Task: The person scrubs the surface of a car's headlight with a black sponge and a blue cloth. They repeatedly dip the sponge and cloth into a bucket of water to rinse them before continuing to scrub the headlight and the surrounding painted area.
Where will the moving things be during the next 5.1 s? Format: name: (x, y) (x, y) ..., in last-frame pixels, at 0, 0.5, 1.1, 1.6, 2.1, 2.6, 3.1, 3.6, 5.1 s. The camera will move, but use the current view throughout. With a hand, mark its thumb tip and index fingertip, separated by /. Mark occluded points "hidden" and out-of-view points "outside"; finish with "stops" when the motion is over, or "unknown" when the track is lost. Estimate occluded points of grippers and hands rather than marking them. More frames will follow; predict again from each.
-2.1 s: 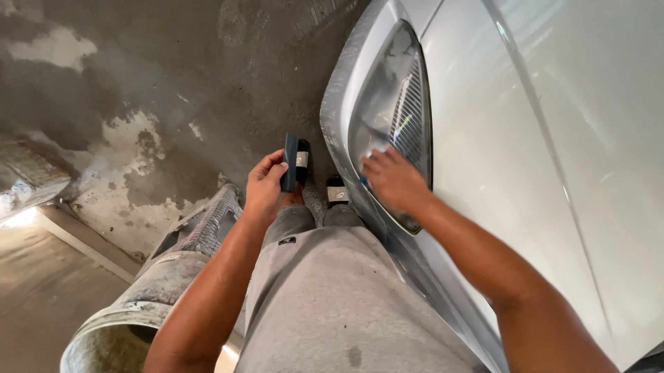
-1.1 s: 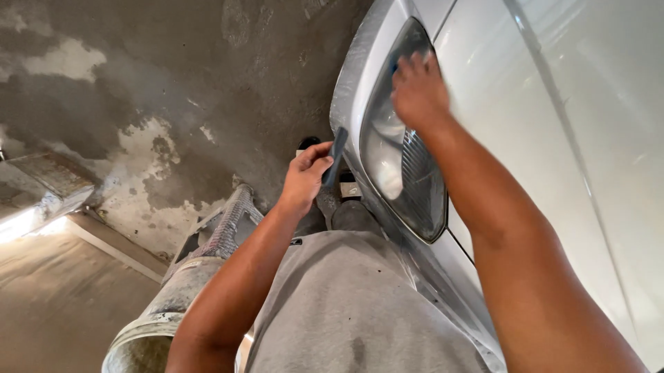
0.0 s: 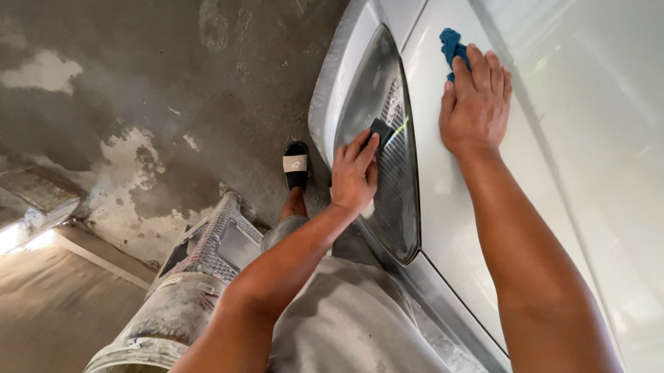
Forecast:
black sponge: (378, 136) (386, 111) (385, 80) (381, 72) (385, 72) (375, 76) (374, 86) (367, 106) (362, 73)
left hand: (370, 159)/(375, 133) (374, 138)/(385, 110) (374, 109)/(385, 78) (373, 102)/(380, 72) (378, 99)/(385, 66) (367, 97)/(372, 70) (365, 113)/(371, 86) (359, 127)/(365, 102) (357, 88)/(358, 68)

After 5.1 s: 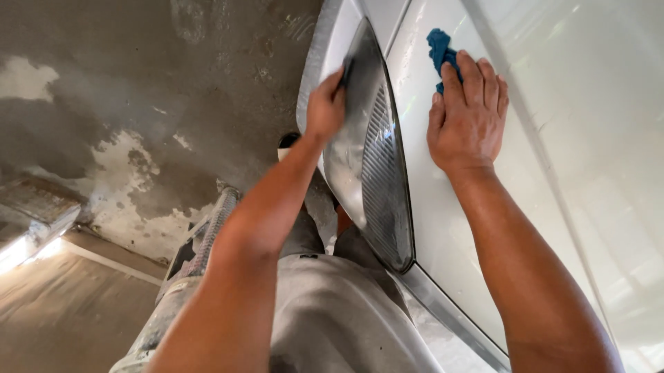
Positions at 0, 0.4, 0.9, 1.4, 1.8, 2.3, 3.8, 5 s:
black sponge: (344, 73) (342, 71) (348, 88) (356, 90) (374, 133) (369, 142) (359, 107) (354, 141)
left hand: (339, 89)/(339, 66) (336, 85)/(339, 66) (341, 108)/(344, 82) (347, 111)/(353, 84) (355, 156)/(368, 126) (351, 163)/(362, 134) (350, 134)/(357, 102) (344, 167)/(352, 140)

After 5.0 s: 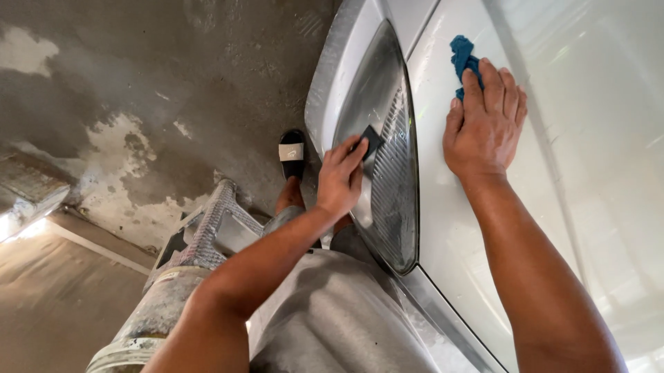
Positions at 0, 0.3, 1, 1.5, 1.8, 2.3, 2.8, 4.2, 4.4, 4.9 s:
black sponge: (368, 142) (377, 56) (345, 129) (279, 181) (283, 170) (274, 187) (260, 201) outside outside outside
blue cloth: (464, 58) (464, 60) (463, 61) (360, 52) (323, 169) (332, 138) (351, 106) outside outside outside
left hand: (356, 167)/(367, 141) (361, 76)/(373, 49) (344, 142)/(342, 120) (277, 187)/(280, 171) (278, 179)/(283, 163) (268, 192)/(274, 176) (254, 207)/(260, 191) outside outside outside
right hand: (455, 103)/(469, 77) (455, 105)/(468, 79) (451, 107)/(464, 75) (355, 82)/(363, 60) (330, 183)/(333, 174) (342, 159)/(340, 141) (355, 136)/(356, 111) outside outside outside

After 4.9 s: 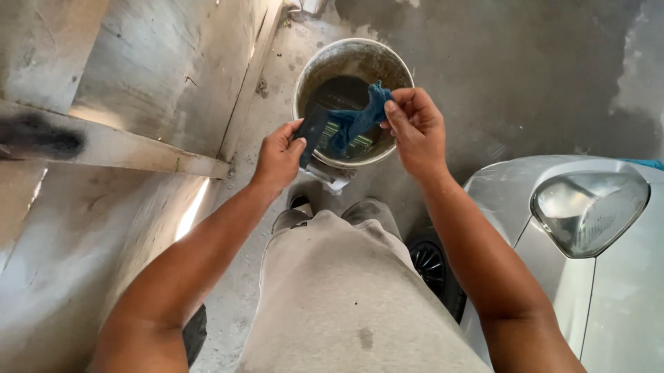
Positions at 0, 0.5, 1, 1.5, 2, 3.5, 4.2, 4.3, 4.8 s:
black sponge: (310, 134) (313, 135) (327, 137) (328, 140) (338, 97) (354, 86) (308, 108) (313, 105) (372, 77)
blue cloth: (360, 117) (348, 105) (347, 110) (350, 129) (373, 45) (359, 90) (348, 92) (359, 67) (379, 82)
left hand: (305, 141)/(310, 123) (311, 145)/(311, 129) (329, 144)/(319, 137) (330, 145)/(320, 137) (337, 111)/(335, 99) (353, 104)/(360, 89) (305, 111)/(302, 99) (310, 109)/(309, 98) (368, 93)/(375, 78)
right hand: (390, 104)/(391, 100) (392, 106)/(390, 91) (351, 123)/(342, 111) (356, 133)/(350, 127) (400, 48)/(398, 39) (370, 62)/(365, 71) (358, 92)/(361, 91) (380, 71)/(382, 65) (391, 67)/(385, 70)

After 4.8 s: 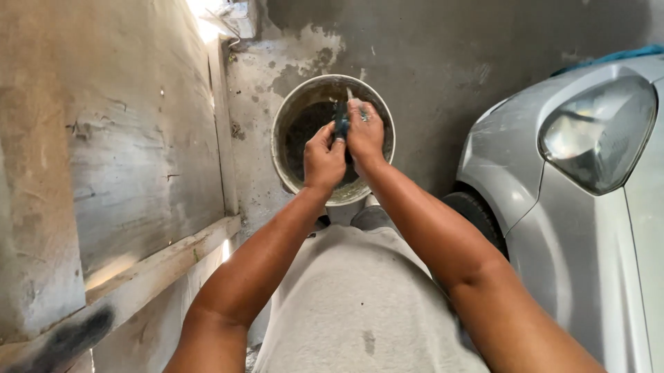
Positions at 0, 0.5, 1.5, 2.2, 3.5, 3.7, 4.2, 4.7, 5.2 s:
black sponge: (339, 122) (413, 134) (533, 158) (590, 142) (641, 130) (658, 100) (658, 106) (649, 112) (643, 111)
blue cloth: (348, 124) (425, 139) (609, 135) (637, 149) outside outside outside outside outside
left hand: (341, 139)/(342, 122) (413, 142)/(415, 128) (533, 162)/(533, 149) (585, 150)/(588, 134) (635, 156)/(635, 137) (649, 127)/(653, 109) (653, 130)/(656, 112) (655, 140)/(643, 117) (650, 145)/(633, 118)
right hand: (353, 103)/(347, 104) (427, 124)/(429, 116) (605, 140)/(618, 123) (637, 161)/(642, 147) outside outside outside outside outside

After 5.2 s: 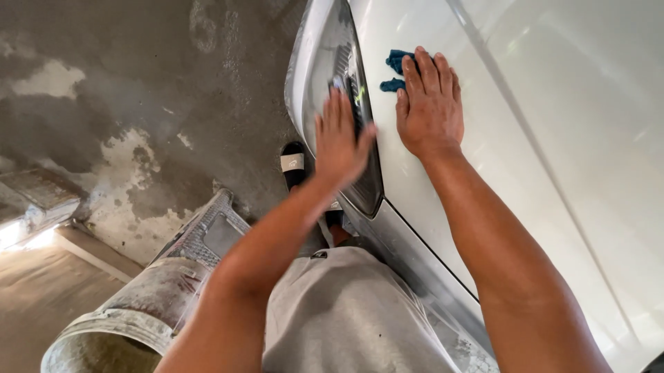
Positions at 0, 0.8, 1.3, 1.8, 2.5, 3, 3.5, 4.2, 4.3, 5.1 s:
black sponge: (337, 86) (346, 85) (347, 64) (350, 84) (332, 69) (330, 99) (344, 101) (336, 11) (347, 70) (343, 57)
blue cloth: (395, 70) (395, 33) (396, 31) (396, 32) (396, 33) (395, 34) (395, 33) (395, 31) (394, 38) (397, 33)
left hand: (374, 125)/(341, 94) (383, 137)/(346, 93) (392, 117)/(352, 78) (387, 130)/(350, 86) (371, 107)/(335, 76) (361, 146)/(331, 106) (377, 151)/(346, 109) (378, 57)/(344, 29) (385, 116)/(351, 73) (378, 99)/(349, 64)
right hand: (401, 93)/(409, 58) (400, 52)/(406, 20) stops

